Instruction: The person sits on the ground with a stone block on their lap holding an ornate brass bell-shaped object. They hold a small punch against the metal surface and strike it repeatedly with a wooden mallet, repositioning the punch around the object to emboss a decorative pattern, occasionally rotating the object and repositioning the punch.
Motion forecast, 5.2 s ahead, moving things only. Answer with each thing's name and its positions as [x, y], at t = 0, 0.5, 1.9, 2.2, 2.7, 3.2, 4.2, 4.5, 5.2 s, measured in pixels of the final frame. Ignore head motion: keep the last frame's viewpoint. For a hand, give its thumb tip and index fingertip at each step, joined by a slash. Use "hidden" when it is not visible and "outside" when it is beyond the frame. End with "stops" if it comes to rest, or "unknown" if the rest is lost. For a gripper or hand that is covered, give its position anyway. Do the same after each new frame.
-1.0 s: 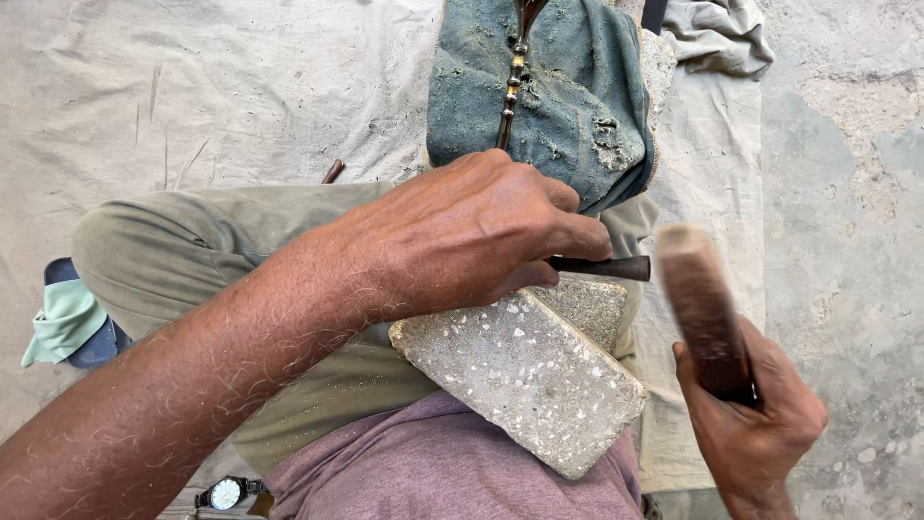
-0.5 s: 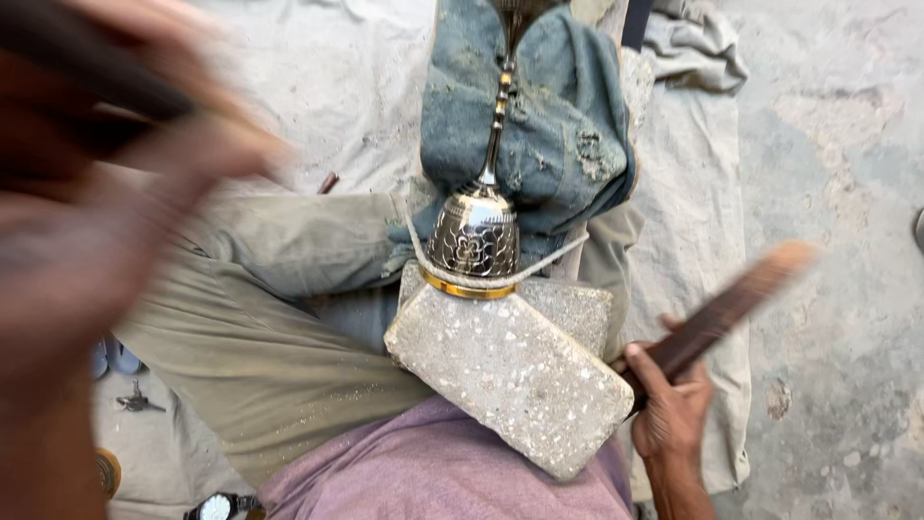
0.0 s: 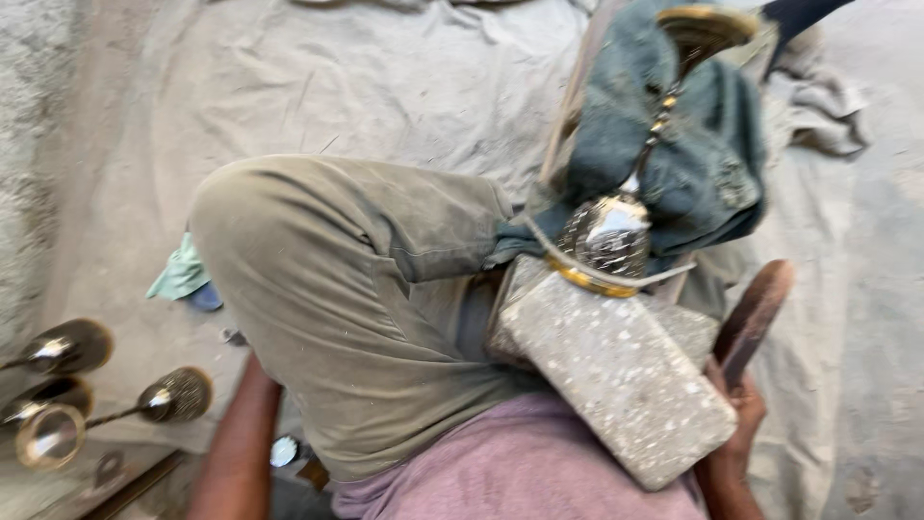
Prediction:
wooden stick mallet: [748, 329] [746, 337] [767, 356] [785, 411] [783, 377] [775, 380] [793, 373] [777, 373] outside
ornate brass goblet: [630, 188] [630, 188] [630, 188] [630, 188] [630, 188] [633, 185] [667, 176] [659, 161] [659, 161]
small punch with reddish-brown handle: [430, 187] [430, 187] [421, 186] [273, 79] [481, 371] [488, 352] [500, 323] [467, 243] [625, 217]
left hand: [322, 287]/[321, 275] [286, 361]/[286, 346] [437, 189]/[438, 170] [314, 96]/[303, 70] [565, 349]/[571, 289] [614, 303]/[581, 196] [608, 302]/[605, 277] [519, 228]/[543, 189] [619, 242]/[623, 190]
right hand: [710, 361]/[700, 363] [709, 365]/[699, 370] [707, 381]/[710, 385] [726, 416]/[745, 408] [711, 395]/[735, 382] [707, 390]/[728, 376] [720, 393]/[743, 377] [720, 393]/[735, 370] [846, 362]/[876, 302]

